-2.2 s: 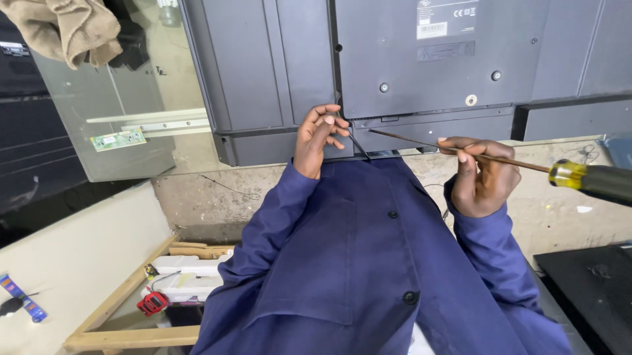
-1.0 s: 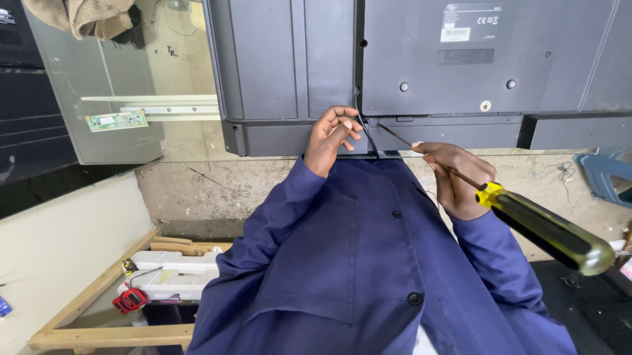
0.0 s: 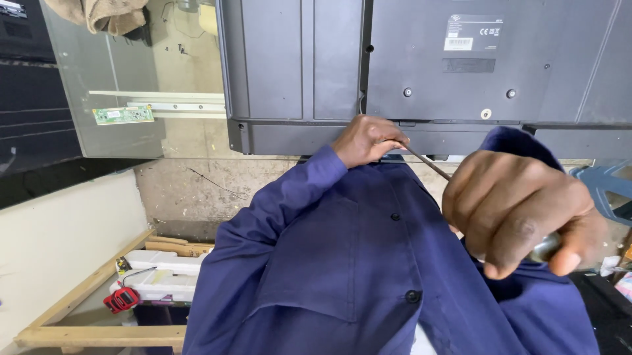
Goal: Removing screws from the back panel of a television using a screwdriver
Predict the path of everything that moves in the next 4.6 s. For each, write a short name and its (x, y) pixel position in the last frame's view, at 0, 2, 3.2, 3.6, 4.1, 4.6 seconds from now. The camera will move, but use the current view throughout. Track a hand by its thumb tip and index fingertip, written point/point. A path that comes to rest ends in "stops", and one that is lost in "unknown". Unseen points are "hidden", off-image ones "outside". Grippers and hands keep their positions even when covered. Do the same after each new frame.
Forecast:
long screwdriver with yellow and black handle: (449, 179) (468, 182) (528, 235) (576, 241) outside outside
left hand: (404, 143)/(407, 141) (178, 22)/(176, 18) (367, 138)/(368, 132) (417, 142)/(416, 137) (478, 162)/(472, 120) (463, 156)/(467, 134)
right hand: (551, 260)/(480, 261) (488, 198)/(497, 184) (509, 221)/(511, 216) (558, 225)/(553, 220) outside/(616, 219) outside

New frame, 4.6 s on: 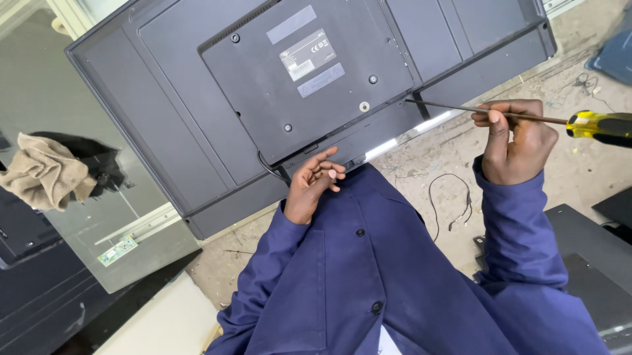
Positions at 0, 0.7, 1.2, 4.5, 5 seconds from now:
long screwdriver with yellow and black handle: (558, 121) (545, 107) (525, 101) hidden hidden
left hand: (335, 172)/(335, 148) (330, 170)/(332, 148) (328, 169)/(331, 149) (278, 193)/(276, 177) (268, 201)/(271, 186)
right hand: (496, 110)/(493, 110) (485, 102)/(483, 105) (470, 100)/(467, 100) unknown

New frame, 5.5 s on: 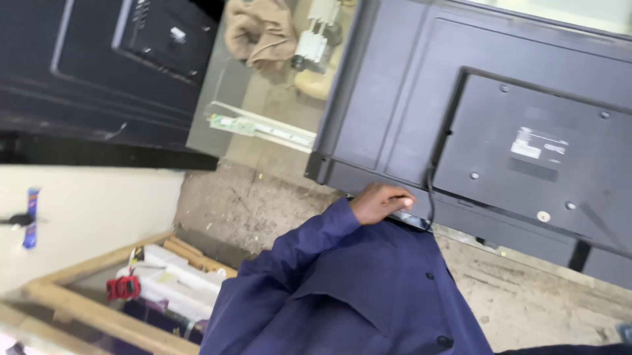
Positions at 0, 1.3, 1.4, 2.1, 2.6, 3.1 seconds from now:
large grey flat-screen television: (499, 133) (499, 133) (499, 133) (499, 133) (513, 145) (529, 159)
black power cord: (432, 202) (426, 213) (425, 216) (428, 221) stops
left hand: (409, 200)/(415, 204) (309, 133)/(298, 126) (315, 136)/(304, 129) (336, 198)/(336, 157) (339, 191)/(334, 156) (338, 195)/(343, 161)
right hand: (522, 354)/(522, 334) (404, 237)/(430, 228) (403, 237)/(426, 229) (451, 267)/(468, 258) (610, 291)/outside (618, 289)/outside

